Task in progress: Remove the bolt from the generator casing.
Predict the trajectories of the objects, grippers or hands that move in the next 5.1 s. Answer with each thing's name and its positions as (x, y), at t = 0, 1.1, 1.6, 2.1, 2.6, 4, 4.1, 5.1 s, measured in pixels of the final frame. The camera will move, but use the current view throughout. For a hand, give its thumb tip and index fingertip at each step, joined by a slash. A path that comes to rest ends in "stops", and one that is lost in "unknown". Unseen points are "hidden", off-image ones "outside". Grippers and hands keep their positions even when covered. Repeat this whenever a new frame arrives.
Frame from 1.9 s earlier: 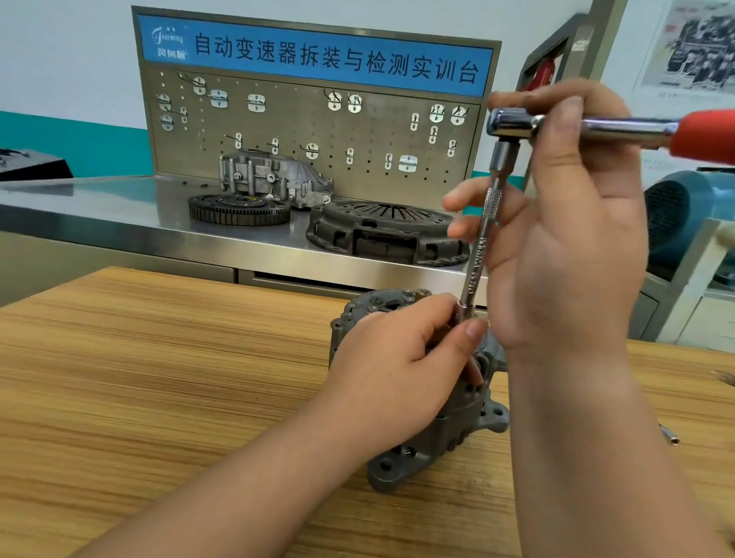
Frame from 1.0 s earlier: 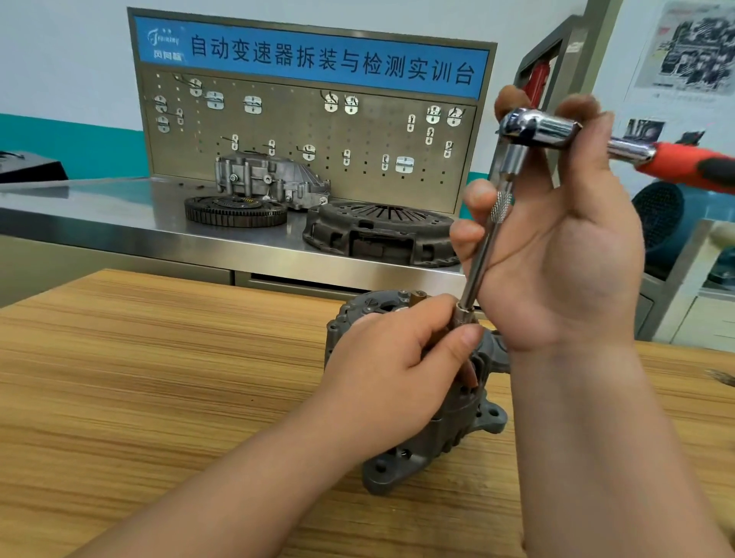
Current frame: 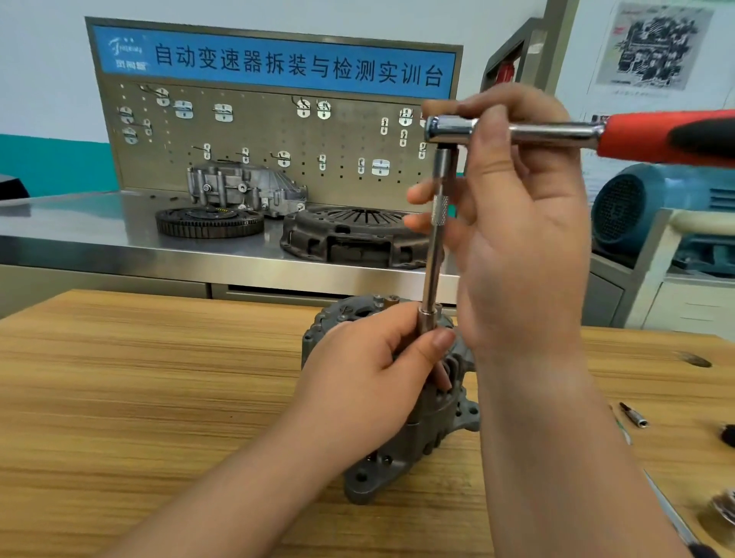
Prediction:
red-handled ratchet wrench with extension and socket: (546, 135) (561, 138) (499, 130) (558, 137) (569, 144) (527, 126) (528, 122) (559, 138)
left hand: (448, 327)/(452, 347) (441, 321)/(449, 347) (439, 327)/(451, 340) (442, 323)/(446, 352) (445, 326)/(448, 351) (453, 320)/(460, 328) (449, 315)/(453, 326) (444, 322)/(446, 356)
right hand: (479, 119)/(467, 111) (516, 118)/(480, 119) (447, 137)/(433, 110) (509, 120)/(491, 116) (526, 118)/(498, 115) (457, 121)/(442, 111) (468, 116)/(438, 110) (512, 121)/(493, 110)

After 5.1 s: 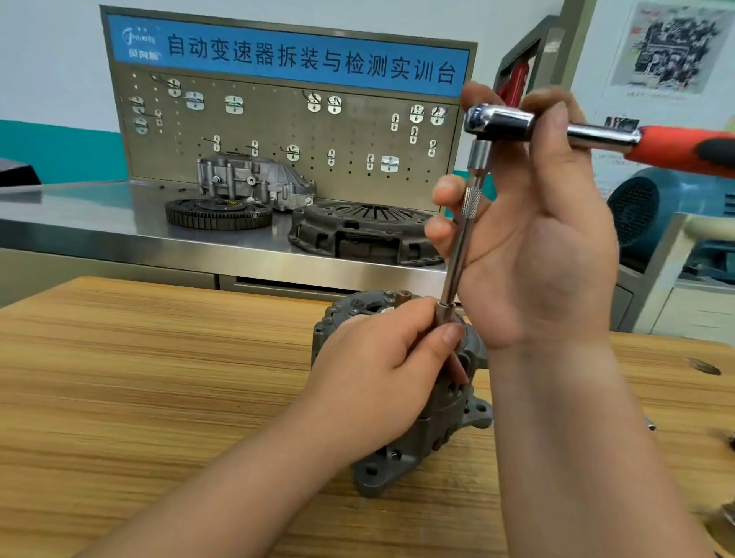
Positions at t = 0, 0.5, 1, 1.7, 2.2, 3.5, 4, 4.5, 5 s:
red-handled ratchet wrench with extension and socket: (588, 135) (574, 123) (552, 124) (584, 128) (591, 137) (579, 130) (582, 124) (599, 128) (607, 143)
left hand: (459, 319)/(460, 353) (463, 313)/(463, 340) (461, 321)/(470, 337) (466, 323)/(462, 354) (459, 319)/(453, 346) (461, 323)/(463, 351) (461, 309)/(466, 341) (461, 321)/(458, 333) (460, 319)/(457, 343)
right hand: (539, 117)/(522, 104) (504, 112)/(492, 103) (480, 115)/(489, 102) (510, 118)/(514, 99) (543, 118)/(521, 112) (540, 107)/(512, 95) (518, 112)/(503, 98) (533, 104)/(527, 100) (563, 118)/(540, 115)

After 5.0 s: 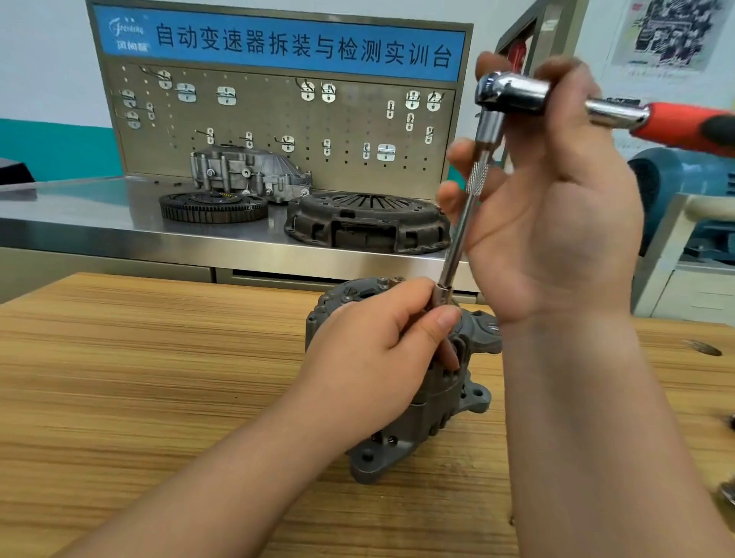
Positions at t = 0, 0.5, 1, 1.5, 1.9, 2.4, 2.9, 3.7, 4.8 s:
red-handled ratchet wrench with extension and socket: (599, 112) (580, 103) (572, 93) (584, 95) (578, 110) (571, 94) (546, 86) (572, 90) (565, 87)
left hand: (453, 302)/(450, 327) (460, 304)/(461, 316) (459, 309)/(462, 316) (449, 305)/(452, 330) (447, 300)/(453, 330) (455, 296)/(456, 326) (445, 299)/(463, 308) (454, 297)/(464, 318) (452, 299)/(461, 308)
right hand: (554, 87)/(529, 84) (519, 86)/(501, 72) (495, 87)/(489, 78) (511, 83)/(501, 72) (536, 88)/(514, 74) (504, 87)/(488, 75) (479, 91)/(475, 78) (505, 86)/(489, 74) (495, 89)/(488, 75)

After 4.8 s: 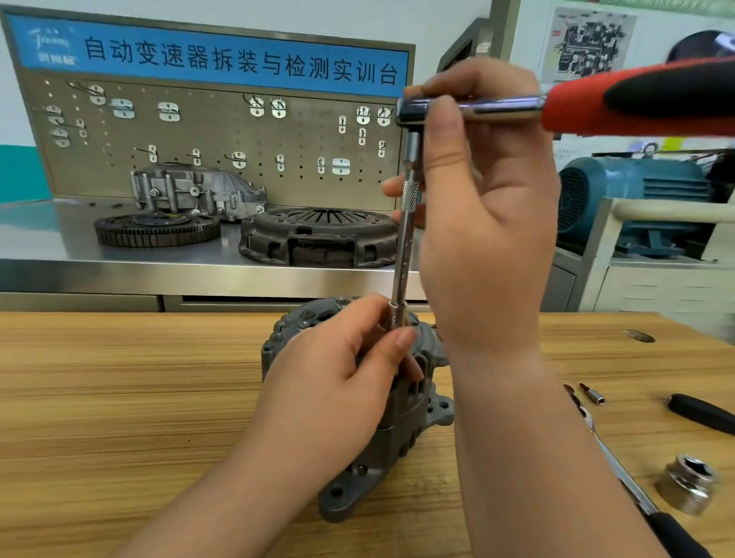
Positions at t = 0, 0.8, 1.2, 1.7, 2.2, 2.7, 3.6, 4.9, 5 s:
red-handled ratchet wrench with extension and socket: (496, 110) (495, 107) (505, 121) (498, 123) (509, 114) (485, 106) (503, 126) (508, 118) (509, 121)
left hand: (408, 319)/(418, 326) (405, 307)/(421, 327) (406, 318)/(411, 351) (405, 320)/(415, 346) (408, 312)/(415, 338) (408, 314)/(416, 324) (407, 324)/(409, 350) (406, 319)/(414, 335) (407, 310)/(410, 345)
right hand: (431, 111)/(423, 98) (435, 112)/(422, 99) (456, 116)/(438, 97) (454, 120)/(422, 104) (448, 116)/(431, 97) (427, 118)/(426, 94) (459, 115)/(440, 90) (471, 102)/(431, 90) (470, 103)/(435, 92)

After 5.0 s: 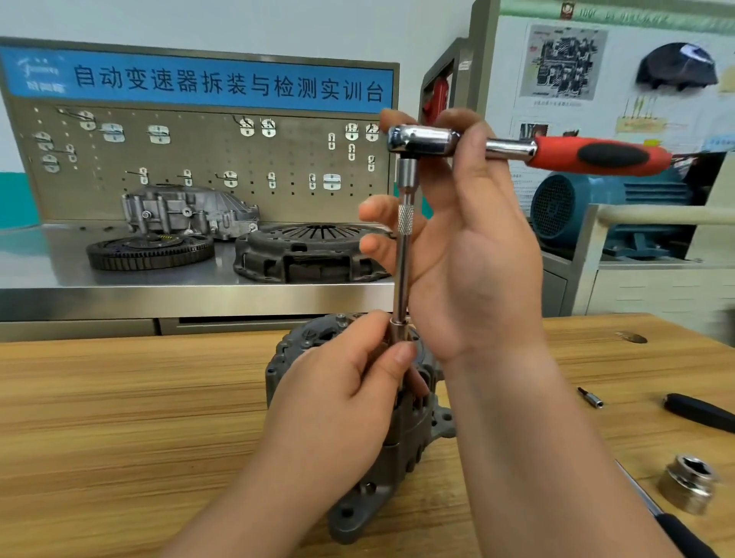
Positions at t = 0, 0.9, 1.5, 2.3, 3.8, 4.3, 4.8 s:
red-handled ratchet wrench with extension and socket: (497, 148) (478, 138) (490, 140) (497, 144) (493, 133) (496, 146) (496, 144)
left hand: (408, 328)/(412, 362) (416, 336)/(427, 333) (411, 325)/(424, 333) (405, 329)/(423, 346) (407, 327)/(423, 350) (406, 331)/(417, 359) (410, 336)/(422, 351)
right hand: (459, 133)/(427, 125) (423, 133)/(410, 126) (433, 136)/(421, 124) (449, 132)/(426, 118) (442, 131)/(420, 118) (458, 136)/(430, 119) (450, 137)/(427, 120)

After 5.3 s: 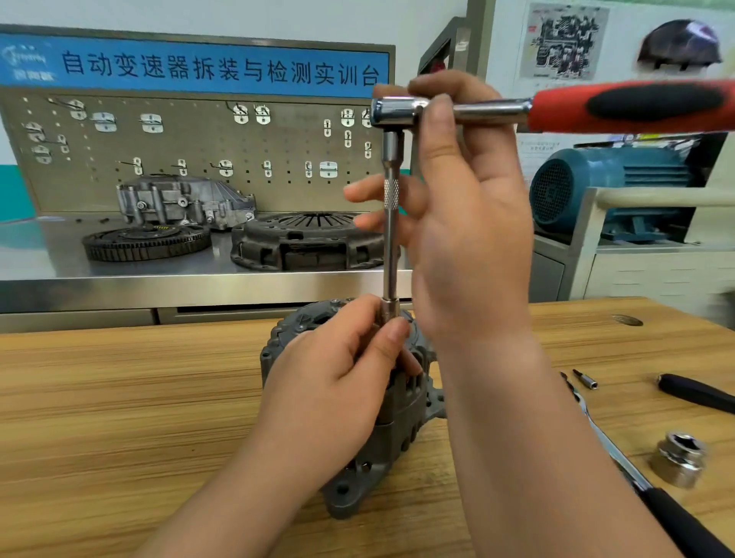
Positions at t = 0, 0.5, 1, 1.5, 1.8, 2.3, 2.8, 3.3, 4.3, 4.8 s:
red-handled ratchet wrench with extension and socket: (482, 112) (456, 104) (490, 111) (481, 117) (464, 105) (480, 106) (491, 116) (482, 113) (465, 102) (497, 104)
left hand: (405, 308)/(412, 337) (407, 316)/(413, 314) (404, 320)/(411, 337) (400, 310)/(404, 342) (406, 319)/(413, 328) (403, 318)/(414, 331) (399, 307)/(408, 342) (402, 309)/(416, 330) (401, 314)/(417, 324) (403, 322)/(415, 341)
right hand: (427, 110)/(409, 97) (402, 118)/(395, 100) (430, 110)/(415, 97) (444, 113)/(418, 94) (407, 112)/(395, 99) (418, 107)/(409, 100) (448, 109)/(423, 92) (441, 105)/(418, 85) (410, 110)/(403, 95) (434, 102)/(426, 95)

